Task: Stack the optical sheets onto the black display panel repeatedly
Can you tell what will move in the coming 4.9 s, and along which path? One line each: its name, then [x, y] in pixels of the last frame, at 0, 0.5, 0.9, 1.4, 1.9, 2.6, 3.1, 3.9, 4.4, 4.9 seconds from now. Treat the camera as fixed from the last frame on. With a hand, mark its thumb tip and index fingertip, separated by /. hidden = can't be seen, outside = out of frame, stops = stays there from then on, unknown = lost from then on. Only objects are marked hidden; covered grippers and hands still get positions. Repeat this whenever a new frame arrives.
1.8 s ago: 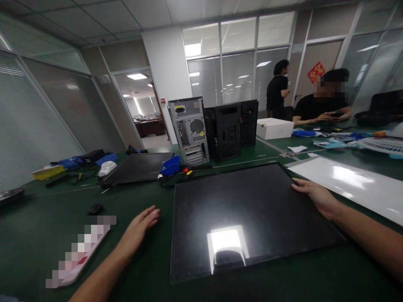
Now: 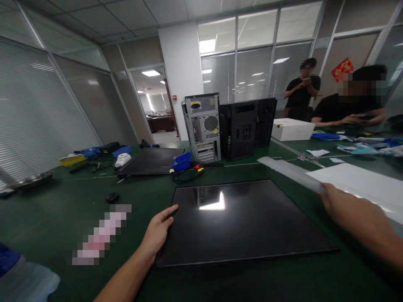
black display panel: [232, 216] [225, 255] [232, 216] [230, 218] hidden hidden hidden hidden hidden hidden
glossy clear optical sheet: [312, 183] [255, 213] [234, 215] [231, 218] [218, 222] hidden hidden hidden hidden hidden
white reflector sheet: [368, 185] [368, 185] [368, 185] [371, 187] [316, 209] [234, 211] [234, 217] stops
frosted diffuser sheet: hidden hidden hidden hidden [385, 193] [385, 193] [385, 193] [316, 211] [268, 215] [244, 213]
left hand: [176, 218]/[179, 205] [180, 211]/[179, 203] [179, 222]/[180, 205] stops
right hand: [319, 197]/[323, 189] [269, 252]/[250, 224] [282, 216]/[269, 197] [352, 198]/[352, 198] [282, 229]/[274, 221] [277, 228]/[264, 211] [308, 199]/[305, 184] [291, 215]/[281, 210] [281, 220]/[273, 207] [281, 219]/[273, 204]

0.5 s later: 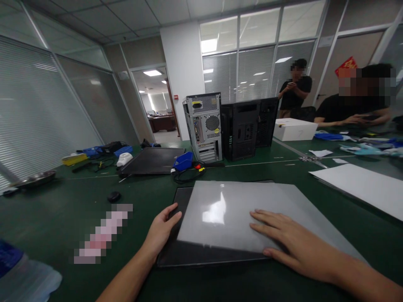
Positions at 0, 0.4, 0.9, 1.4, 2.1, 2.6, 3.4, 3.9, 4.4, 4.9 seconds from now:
black display panel: [227, 256] [233, 217] [231, 218] hidden hidden hidden hidden hidden hidden hidden
glossy clear optical sheet: [258, 214] [236, 216] [233, 219] [219, 223] hidden hidden hidden hidden hidden hidden
white reflector sheet: [368, 186] [368, 186] [376, 189] [323, 212] [237, 213] [236, 218] [233, 218] stops
frosted diffuser sheet: hidden hidden hidden [393, 195] [393, 195] [393, 195] [321, 213] [271, 216] [246, 214] [234, 218]
left hand: [181, 211]/[180, 203] [180, 222]/[181, 205] [179, 219]/[180, 205] [178, 219]/[179, 206] [179, 221]/[179, 203] [181, 218]/[179, 204] [181, 217]/[179, 204] [181, 217]/[179, 204] [181, 219]/[180, 204] [178, 219]/[176, 202]
right hand: [272, 254]/[252, 226] [285, 218]/[271, 198] [356, 199]/[356, 199] [284, 231]/[276, 222] [280, 230]/[266, 212] [311, 200]/[308, 185] [294, 217]/[284, 211] [284, 221]/[275, 208] stops

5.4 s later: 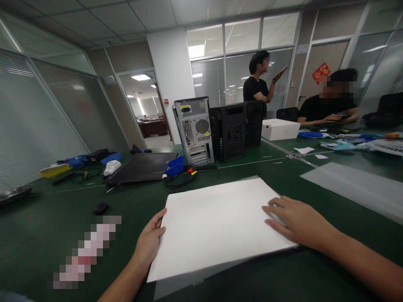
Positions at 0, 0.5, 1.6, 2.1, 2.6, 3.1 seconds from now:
frosted diffuser sheet: [362, 188] [362, 188] [359, 185] [326, 202] [266, 213] [240, 218]
right hand: [271, 222]/[262, 209] [269, 217]/[262, 206] [332, 193]/[336, 190] [292, 199]/[288, 196] [284, 202]/[279, 190] [283, 207]/[281, 196]

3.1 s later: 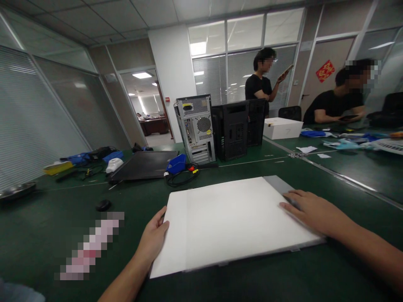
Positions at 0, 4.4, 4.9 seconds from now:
frosted diffuser sheet: [242, 216] [380, 192] [380, 192]
left hand: [172, 222]/[168, 207] [175, 220]/[179, 209] [175, 219]/[179, 209]

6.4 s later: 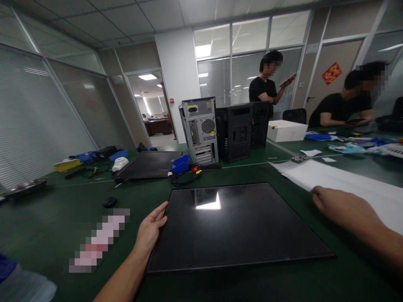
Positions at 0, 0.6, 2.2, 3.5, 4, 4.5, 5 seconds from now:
white reflector sheet: hidden [356, 191] [356, 191] [356, 191] [356, 191] [364, 191] [282, 211]
frosted diffuser sheet: hidden [341, 187] [311, 195] [225, 220] [225, 220] [224, 221] [187, 229]
frosted diffuser sheet: [337, 185] [249, 215] [221, 222] hidden hidden hidden hidden
right hand: [313, 198]/[314, 196] [274, 226]/[265, 213] [293, 204]/[290, 198] [272, 231]/[259, 220] [296, 199]/[290, 184] [331, 193]/[334, 197] [272, 243]/[264, 236]

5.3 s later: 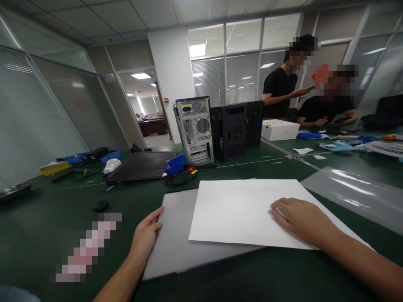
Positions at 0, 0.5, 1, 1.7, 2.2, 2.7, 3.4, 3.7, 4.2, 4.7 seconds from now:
glossy clear optical sheet: [362, 193] [362, 193] [362, 193] [365, 191] [336, 195] [280, 207] [257, 207] [241, 211] [227, 214] [221, 215]
white reflector sheet: [258, 210] [226, 215] [216, 225] [217, 222] [216, 223] [212, 222] [216, 221] stops
frosted diffuser sheet: [175, 233] [167, 266] hidden hidden hidden hidden hidden hidden hidden hidden
right hand: [273, 213]/[271, 209] [272, 222]/[263, 206] [275, 233]/[260, 207] [316, 192]/[322, 185] [297, 194]/[298, 184] [272, 210]/[267, 196] [278, 207]/[275, 196] [275, 215]/[266, 199] [272, 216]/[264, 202] [274, 226]/[261, 208]

